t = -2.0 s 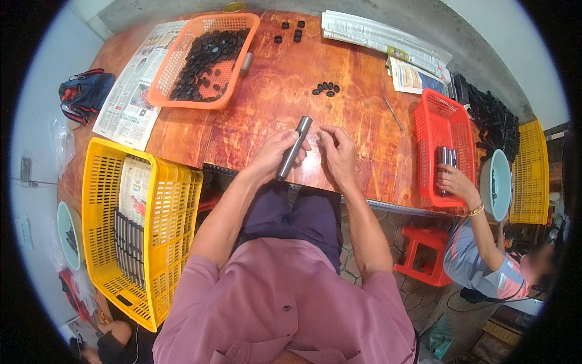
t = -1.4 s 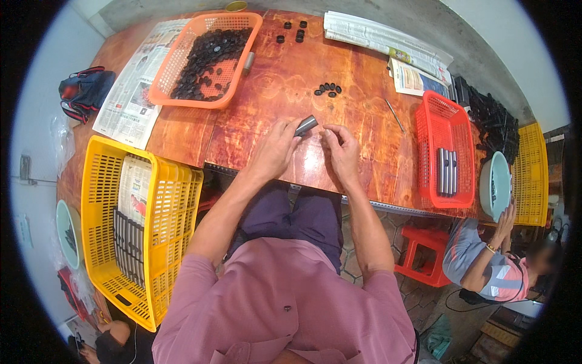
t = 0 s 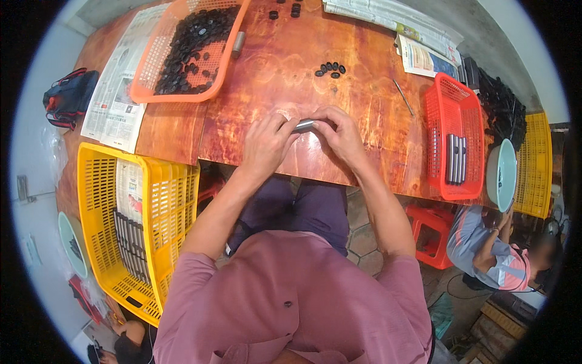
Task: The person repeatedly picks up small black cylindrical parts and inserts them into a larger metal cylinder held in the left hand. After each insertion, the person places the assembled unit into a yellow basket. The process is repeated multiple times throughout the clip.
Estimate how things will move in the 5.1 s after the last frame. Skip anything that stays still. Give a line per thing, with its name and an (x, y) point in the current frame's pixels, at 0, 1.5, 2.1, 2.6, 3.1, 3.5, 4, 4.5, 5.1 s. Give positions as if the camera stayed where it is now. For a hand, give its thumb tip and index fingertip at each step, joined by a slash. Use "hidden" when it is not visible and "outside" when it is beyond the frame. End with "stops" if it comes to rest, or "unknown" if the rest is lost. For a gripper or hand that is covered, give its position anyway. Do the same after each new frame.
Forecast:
dark metal tube: (298, 126) (294, 134) (274, 114) (277, 135) (280, 141) (283, 142) (278, 136) (275, 140) (275, 130)
left hand: (296, 136)/(296, 121) (294, 140)/(292, 125) (284, 115)/(282, 107) (276, 113)/(290, 124) (283, 118)/(294, 130) (289, 122)/(297, 132) (280, 115)/(292, 119) (278, 118)/(288, 128) (279, 116)/(287, 126)
right hand: (315, 123)/(313, 118) (301, 97)/(307, 94) (322, 75)/(321, 84) (315, 77)/(314, 85) (313, 79)/(314, 86) (311, 79)/(313, 87) (311, 79)/(312, 87) (310, 80)/(311, 87) (303, 77)/(304, 82)

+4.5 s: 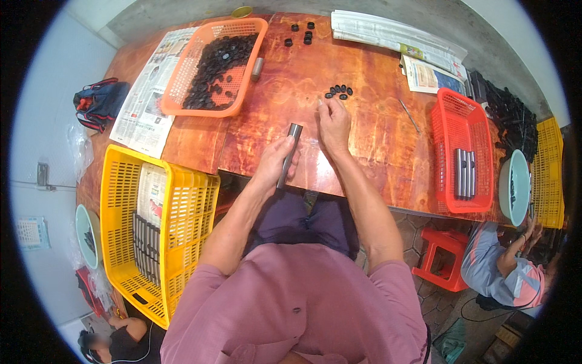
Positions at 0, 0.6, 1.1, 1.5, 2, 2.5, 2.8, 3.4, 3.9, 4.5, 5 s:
dark metal tube: (288, 156) (289, 147) (294, 144) (295, 147) (311, 156) (310, 161) (312, 162) (313, 104) (315, 111) (322, 105) (330, 107)
left hand: (291, 136)/(301, 146) (293, 134)/(299, 144) (296, 133)/(302, 143) (301, 136)/(306, 145) (319, 169)/(321, 148) (317, 171)/(318, 149) (323, 173)/(321, 150) (313, 96)/(315, 89) (310, 94)/(321, 96) (331, 110)/(328, 97) (333, 118)/(332, 93)
right hand: (321, 102)/(322, 109) (315, 99)/(316, 105) (317, 99)/(318, 103) (318, 99)/(320, 104) (323, 97)/(325, 107) (324, 98)/(326, 106) (321, 99)/(323, 110) (321, 112)/(320, 99) (314, 130)/(325, 102) (331, 110)/(335, 103) (340, 108)/(344, 109)

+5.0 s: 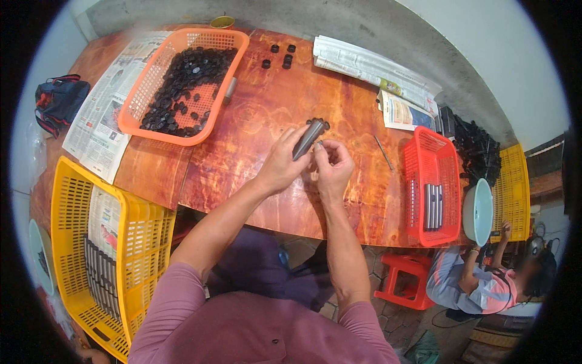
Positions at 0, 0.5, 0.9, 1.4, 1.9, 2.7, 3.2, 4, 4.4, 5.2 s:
dark metal tube: (306, 142) (305, 154) (305, 155) (305, 155) (306, 157) (309, 161) (302, 163) (289, 155) (287, 163) (295, 179)
small black oval plug: hidden (336, 162) (337, 164) (336, 169) (338, 167) (316, 151) hidden hidden hidden hidden
left hand: (309, 154)/(310, 126) (311, 152)/(317, 132) (310, 153)/(316, 136) (310, 153)/(314, 134) (311, 155)/(316, 137) (313, 163)/(321, 135) (309, 146)/(317, 144) (291, 133)/(303, 136) (297, 164)/(299, 150) (291, 188)/(297, 173)
right hand: (318, 144)/(321, 144) (340, 161)/(341, 151) (333, 166)/(337, 158) (336, 175)/(337, 162) (337, 171)/(342, 163) (320, 156)/(322, 144) (318, 160)/(322, 146) (325, 159)/(324, 155) (323, 155)/(320, 153) (310, 181)/(309, 174)

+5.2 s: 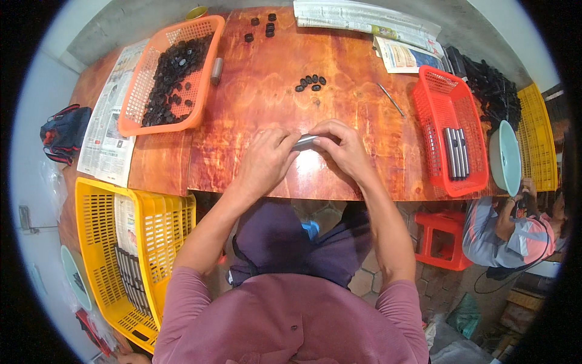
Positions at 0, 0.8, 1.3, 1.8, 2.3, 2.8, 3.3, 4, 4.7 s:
dark metal tube: (298, 142) (297, 149) (294, 149) (298, 157) (282, 152) (114, 259) (152, 263) (179, 286) hidden
left hand: (296, 152)/(298, 134) (292, 160)/(293, 144) (293, 160)/(292, 141) (292, 170)/(293, 151) (290, 152)/(286, 137) (118, 256)/(100, 244) (157, 262)/(147, 261) (183, 292)/(178, 292) (124, 271)/(121, 269)
right hand: (316, 141)/(313, 134) (317, 148)/(316, 142) (301, 113)/(307, 113) (304, 118)/(307, 120) (335, 99)/(329, 108) (326, 97)/(329, 104) (332, 99)/(337, 101) (332, 98)/(342, 99) (319, 112)/(326, 116)

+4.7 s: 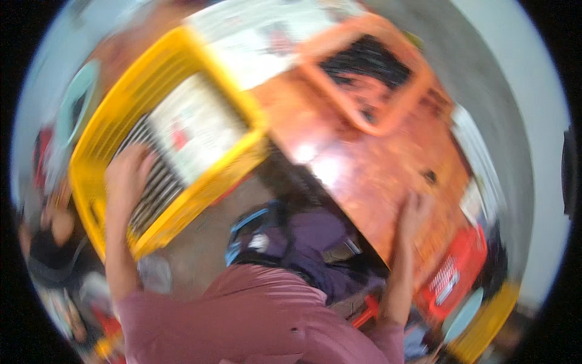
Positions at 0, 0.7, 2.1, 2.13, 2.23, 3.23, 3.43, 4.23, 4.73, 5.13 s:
dark metal tube: hidden hidden hidden hidden hidden (419, 193) (421, 169) (415, 166) stops
left hand: (151, 160)/(148, 154) (374, 178)/(376, 172) (373, 176)/(376, 171) (373, 176)/(376, 171) (373, 175)/(376, 170) (422, 201)/(427, 189) (423, 173)/(426, 165) (418, 169)/(420, 160) (417, 165)/(419, 158) (418, 170)/(420, 161)
right hand: (413, 192)/(413, 197) (402, 191)/(402, 191) (455, 252)/(456, 254) (456, 250)/(457, 251) (456, 245)/(457, 247) (441, 187)/(441, 183) (438, 183)/(438, 182) (421, 187)/(426, 182) stops

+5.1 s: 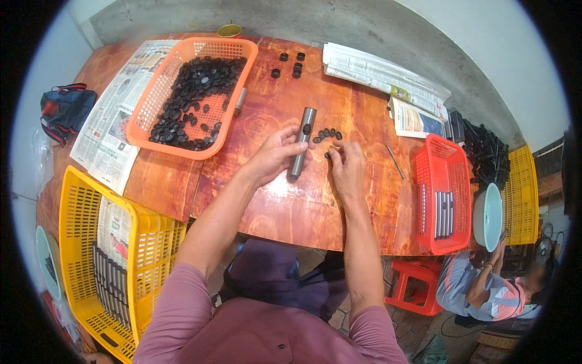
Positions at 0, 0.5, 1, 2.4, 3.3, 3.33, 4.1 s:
dark metal tube: (302, 144) (303, 144) (299, 142) (309, 162) (303, 166) (303, 168) (312, 173)
left hand: (306, 144)/(308, 132) (308, 144)/(310, 130) (302, 136)/(305, 130) (316, 147)/(323, 146) (315, 144)/(320, 151) (316, 147)/(321, 153) (324, 160)/(329, 167)
right hand: (334, 150)/(337, 147) (327, 156)/(334, 154) (330, 157)/(337, 148) (320, 156)/(322, 145) (326, 154)/(329, 139) (325, 155)/(329, 140) (339, 149)/(332, 147)

